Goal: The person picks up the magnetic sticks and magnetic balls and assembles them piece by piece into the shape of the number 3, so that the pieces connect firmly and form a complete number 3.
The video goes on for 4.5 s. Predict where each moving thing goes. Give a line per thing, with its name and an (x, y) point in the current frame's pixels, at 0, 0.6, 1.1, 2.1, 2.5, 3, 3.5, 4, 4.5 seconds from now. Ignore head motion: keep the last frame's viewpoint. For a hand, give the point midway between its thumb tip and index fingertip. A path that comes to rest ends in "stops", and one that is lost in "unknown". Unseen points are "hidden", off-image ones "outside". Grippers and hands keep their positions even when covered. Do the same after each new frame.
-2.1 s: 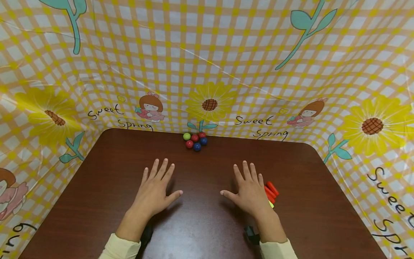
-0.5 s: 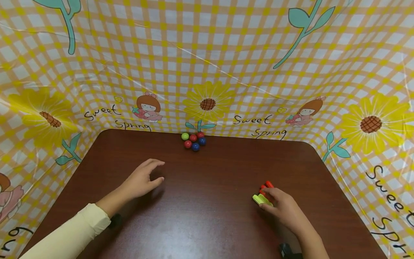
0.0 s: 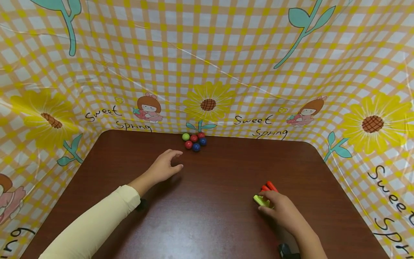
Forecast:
blue magnetic ball: (196, 147) (196, 147) (196, 147) (198, 150) (199, 151) (198, 160) (199, 174) (199, 185) (199, 191)
neon yellow magnetic stick: (258, 200) (257, 203) (253, 204) (248, 198) (245, 194) (235, 190) (226, 188) (215, 189) (211, 192)
left hand: (194, 159) (205, 153) (209, 148) (211, 150) (212, 151) (211, 159) (212, 173) (212, 183) (213, 189)
right hand: (267, 201) (265, 204) (264, 207) (258, 199) (255, 194) (245, 191) (235, 188) (225, 189) (221, 191)

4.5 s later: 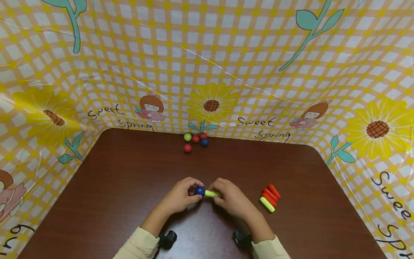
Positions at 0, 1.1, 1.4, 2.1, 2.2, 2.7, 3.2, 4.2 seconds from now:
blue magnetic ball: (200, 192) (193, 193) (193, 193) (190, 194) (190, 194) (191, 193) (192, 194) (188, 192)
blue magnetic ball: (204, 142) (204, 142) (204, 142) (204, 142) (204, 143) (205, 143) (207, 145) (221, 161)
neon yellow magnetic stick: (212, 194) (207, 195) (206, 195) (203, 195) (203, 195) (205, 195) (205, 196) (202, 195)
left hand: (214, 191) (208, 192) (207, 192) (204, 192) (204, 192) (206, 192) (206, 193) (202, 192)
right hand: (222, 193) (219, 157) (217, 149) (215, 142) (215, 142) (215, 143) (217, 144) (230, 161)

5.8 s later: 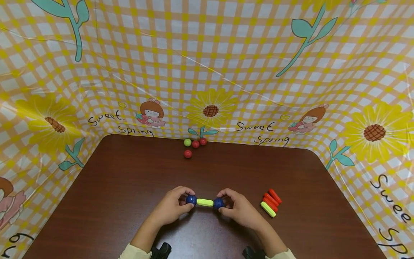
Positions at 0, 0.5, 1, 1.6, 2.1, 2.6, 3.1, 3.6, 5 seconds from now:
neon yellow magnetic stick: (268, 209) (268, 209) (268, 209) (266, 209) (263, 212) (257, 209) (241, 196) (229, 189) (213, 193)
right hand: (229, 203) (247, 202) (265, 203) (274, 207) (272, 212) (266, 207) (252, 195) (240, 188) (225, 190)

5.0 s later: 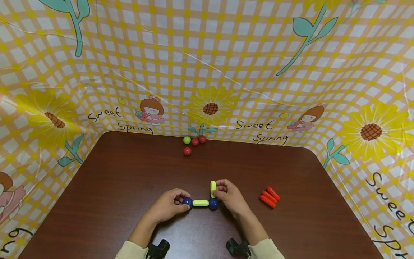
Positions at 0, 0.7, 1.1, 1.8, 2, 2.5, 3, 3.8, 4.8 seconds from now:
red magnetic ball: (187, 152) (187, 152) (187, 152) (187, 152) (188, 151) (187, 150) (195, 153) (209, 165) (215, 178)
left hand: (202, 202) (202, 201) (202, 200) (197, 159) (197, 154) (201, 151) (209, 154) (223, 165) (226, 174)

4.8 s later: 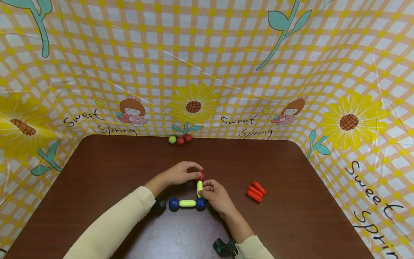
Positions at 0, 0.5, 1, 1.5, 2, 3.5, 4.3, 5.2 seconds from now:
red magnetic stick: (254, 196) (254, 196) (254, 196) (254, 196) (254, 196) (251, 195) (242, 191) (206, 176)
left hand: (212, 172) (198, 182) (193, 201) stops
right hand: (211, 188) (212, 188) (211, 188) (211, 189) (219, 184) (261, 196) (251, 192) (216, 177)

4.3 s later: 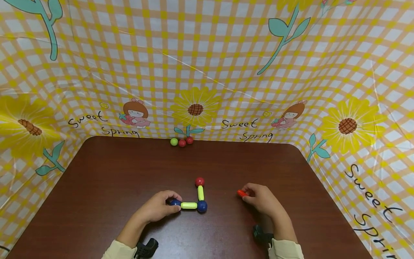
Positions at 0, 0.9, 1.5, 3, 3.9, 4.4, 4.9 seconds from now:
red magnetic stick: (243, 194) (208, 178) (191, 175) (188, 181) stops
left hand: (193, 204) (193, 203) (194, 203) (194, 203) (185, 153) (185, 142) (189, 141)
right hand: (252, 195) (218, 179) (201, 176) (200, 180) stops

